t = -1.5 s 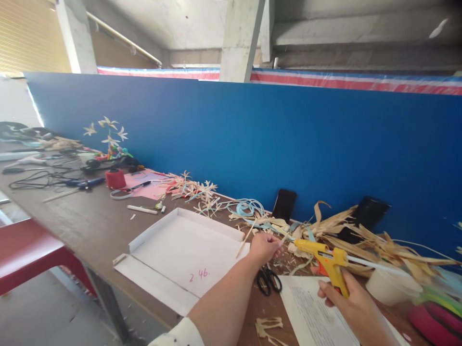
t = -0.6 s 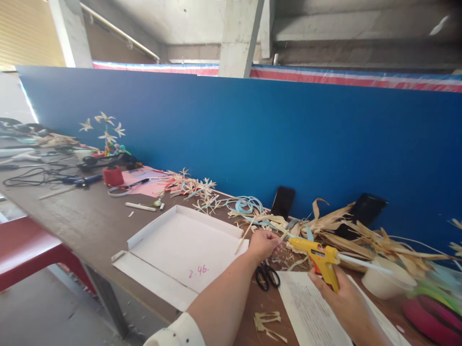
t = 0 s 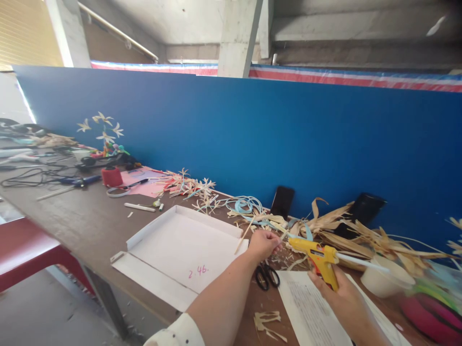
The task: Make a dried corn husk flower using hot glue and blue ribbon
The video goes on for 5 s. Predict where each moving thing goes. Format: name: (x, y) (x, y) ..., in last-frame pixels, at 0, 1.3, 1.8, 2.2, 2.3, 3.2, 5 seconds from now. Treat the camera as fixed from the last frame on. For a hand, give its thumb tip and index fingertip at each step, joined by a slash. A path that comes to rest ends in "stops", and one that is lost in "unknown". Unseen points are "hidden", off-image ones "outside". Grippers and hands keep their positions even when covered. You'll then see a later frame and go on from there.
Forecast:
yellow hot glue gun: (320, 256) (328, 256) (324, 257) (321, 258) (321, 258) (325, 257) (351, 259)
right hand: (313, 272)/(314, 266) (318, 269)/(319, 262) (316, 272)/(316, 264) (313, 273)/(315, 266) (313, 273)/(314, 266) (314, 271)/(317, 264) (340, 270)/(338, 265)

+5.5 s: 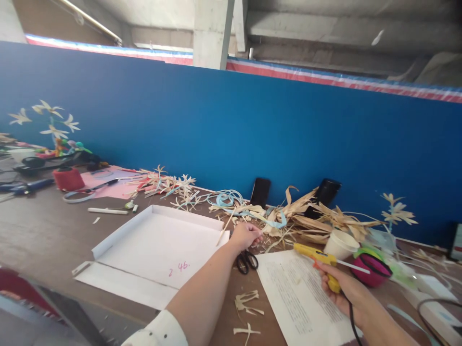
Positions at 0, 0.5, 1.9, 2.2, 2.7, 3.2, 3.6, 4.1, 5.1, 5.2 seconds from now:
right hand: (316, 265)/(319, 264) (319, 270)/(328, 279) (268, 222)/(268, 226) stops

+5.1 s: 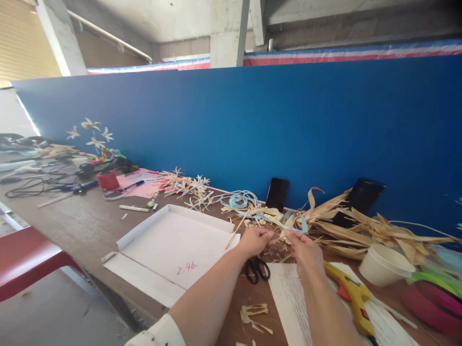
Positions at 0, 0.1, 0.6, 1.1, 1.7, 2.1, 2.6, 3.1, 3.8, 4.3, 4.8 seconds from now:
left hand: (273, 234)/(273, 240) (273, 232)/(272, 238) (279, 239)/(275, 242) (277, 242)/(275, 242) stops
right hand: (286, 230)/(287, 230) (284, 231)/(285, 230) (280, 231)/(280, 231) (278, 231)/(281, 232) (278, 232)/(280, 233) (277, 232)/(279, 232) (279, 232)/(280, 225) (278, 231)/(279, 227) (272, 232)/(273, 233) (275, 231)/(278, 235) (277, 230)/(278, 235)

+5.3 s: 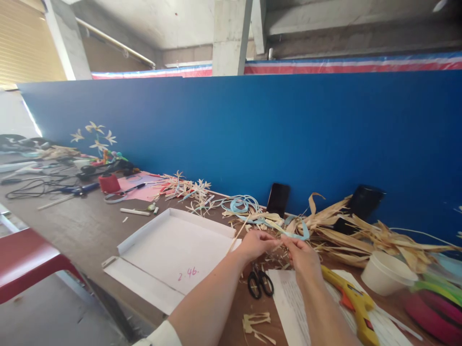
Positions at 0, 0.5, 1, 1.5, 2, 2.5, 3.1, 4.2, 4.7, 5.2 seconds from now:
right hand: (283, 236)/(283, 240) (279, 235)/(278, 237) (278, 234)/(279, 237) (286, 234)/(283, 227) (280, 236)/(278, 233) (287, 236)/(286, 233) (281, 236)/(280, 235) (291, 232)/(286, 229) (291, 234)/(288, 231) (302, 229)/(287, 227)

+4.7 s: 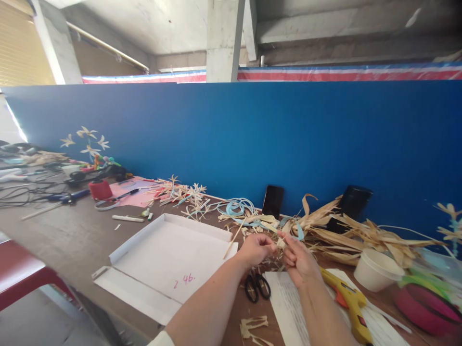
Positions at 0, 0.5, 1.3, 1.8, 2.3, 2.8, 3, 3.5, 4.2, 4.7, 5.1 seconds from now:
right hand: (286, 236)/(283, 233) (296, 230)/(282, 229) (282, 235)/(276, 232) (281, 237)/(280, 235) (281, 234)/(275, 232) (274, 239)/(272, 241) (274, 239)/(272, 241) (273, 239)/(272, 242) (279, 238)/(272, 236) (277, 237)/(272, 239) (280, 237)/(274, 235)

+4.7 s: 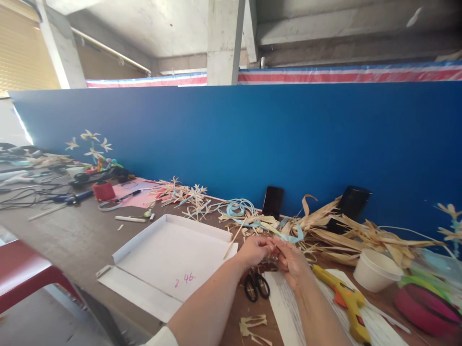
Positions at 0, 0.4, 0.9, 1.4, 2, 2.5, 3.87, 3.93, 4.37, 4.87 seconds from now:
small rolled corn husk strip: (274, 245) (274, 244) (275, 248) (275, 246) (271, 243) (285, 239) (291, 251) (291, 251) (286, 250) (299, 238)
left hand: (274, 247)/(275, 251) (273, 247)/(275, 252) (276, 249)/(279, 256) (279, 246)/(278, 256) (272, 244)/(274, 252) (246, 221)/(252, 219) unknown
right hand: (276, 237)/(271, 239) (279, 237)/(273, 235) (277, 238)/(275, 240) (279, 236)/(273, 237) (274, 239)/(270, 238) (289, 235)/(288, 234) (294, 242)/(294, 239) (293, 243)/(293, 239) (288, 242)/(287, 240) (305, 233)/(307, 230)

